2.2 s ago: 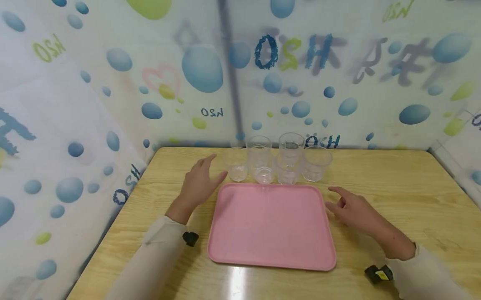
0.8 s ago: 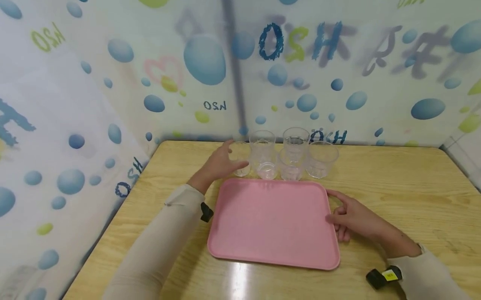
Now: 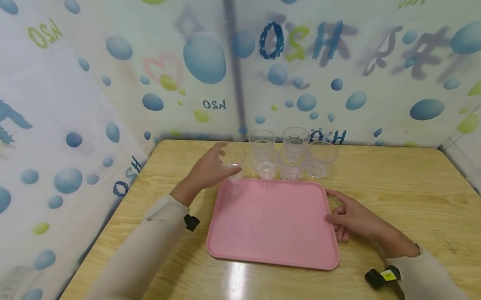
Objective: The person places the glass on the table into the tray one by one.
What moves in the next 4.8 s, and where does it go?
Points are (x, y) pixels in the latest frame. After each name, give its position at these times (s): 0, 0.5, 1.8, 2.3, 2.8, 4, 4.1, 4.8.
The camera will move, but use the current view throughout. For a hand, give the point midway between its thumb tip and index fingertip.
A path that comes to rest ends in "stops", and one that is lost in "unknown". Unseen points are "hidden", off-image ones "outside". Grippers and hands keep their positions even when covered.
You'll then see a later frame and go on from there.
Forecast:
clear glass: (233, 164) (238, 175) (239, 181) (245, 184) stops
left hand: (230, 156) (234, 166) (232, 173) (237, 169) (249, 162) (268, 157) stops

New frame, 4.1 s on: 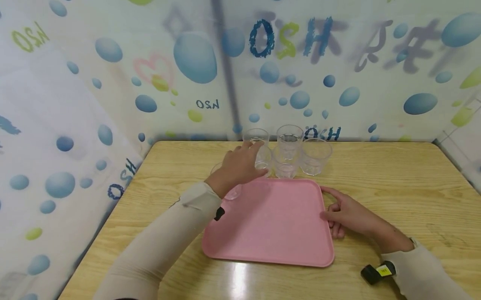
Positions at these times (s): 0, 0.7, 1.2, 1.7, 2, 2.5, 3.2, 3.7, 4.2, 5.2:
clear glass: (261, 160) (260, 158) (254, 170) (247, 181) (239, 191) (228, 208) (225, 217) stops
left hand: (262, 156) (261, 154) (256, 159) (250, 176) (244, 188) (232, 203) (228, 211) (229, 213) (230, 204) (253, 146)

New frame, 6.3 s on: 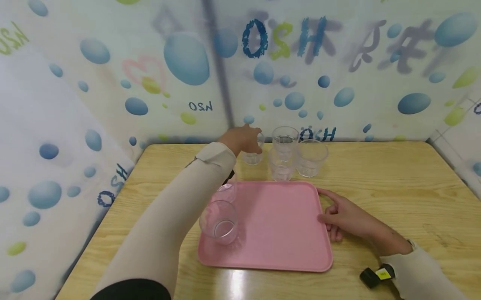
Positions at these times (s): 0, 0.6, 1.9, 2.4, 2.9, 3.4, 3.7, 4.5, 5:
clear glass: (253, 148) (253, 151) (258, 176) (260, 183) (259, 186) stops
left hand: (257, 141) (257, 143) (261, 170) (264, 179) (262, 183) (256, 164) (221, 161) (210, 190) (214, 201)

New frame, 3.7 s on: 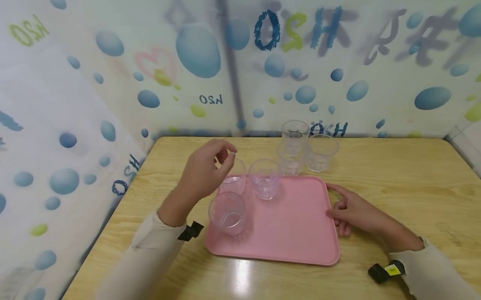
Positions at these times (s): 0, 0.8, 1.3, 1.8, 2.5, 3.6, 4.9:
clear glass: (321, 153) (321, 153) (321, 153) (321, 153) (321, 153) (325, 155) (287, 198)
left hand: (231, 154) (219, 183) (223, 194) (221, 189) (221, 196) (223, 192) (224, 191)
right hand: (321, 197) (320, 198) (320, 198) (319, 198) (334, 157) (322, 146) (278, 192)

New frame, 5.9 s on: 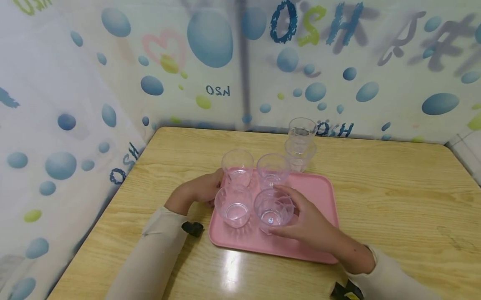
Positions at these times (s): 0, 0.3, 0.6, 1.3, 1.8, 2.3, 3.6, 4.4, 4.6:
clear glass: (299, 155) (299, 155) (299, 155) (299, 155) (300, 156) (300, 155) (312, 171) (309, 179) (309, 179)
right hand: (266, 207) (267, 207) (273, 201) (303, 151) (298, 147) (297, 146) (312, 160) (307, 172) (307, 172)

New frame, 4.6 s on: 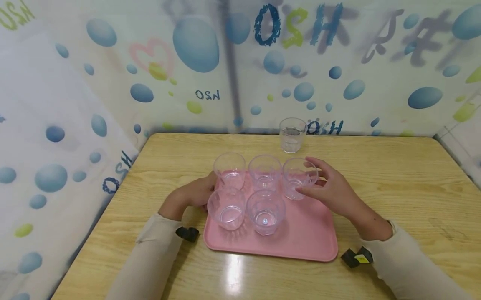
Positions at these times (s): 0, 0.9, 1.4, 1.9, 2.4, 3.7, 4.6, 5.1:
right hand: (298, 171) (297, 173) (300, 168) (304, 162) (307, 144) (295, 129) stops

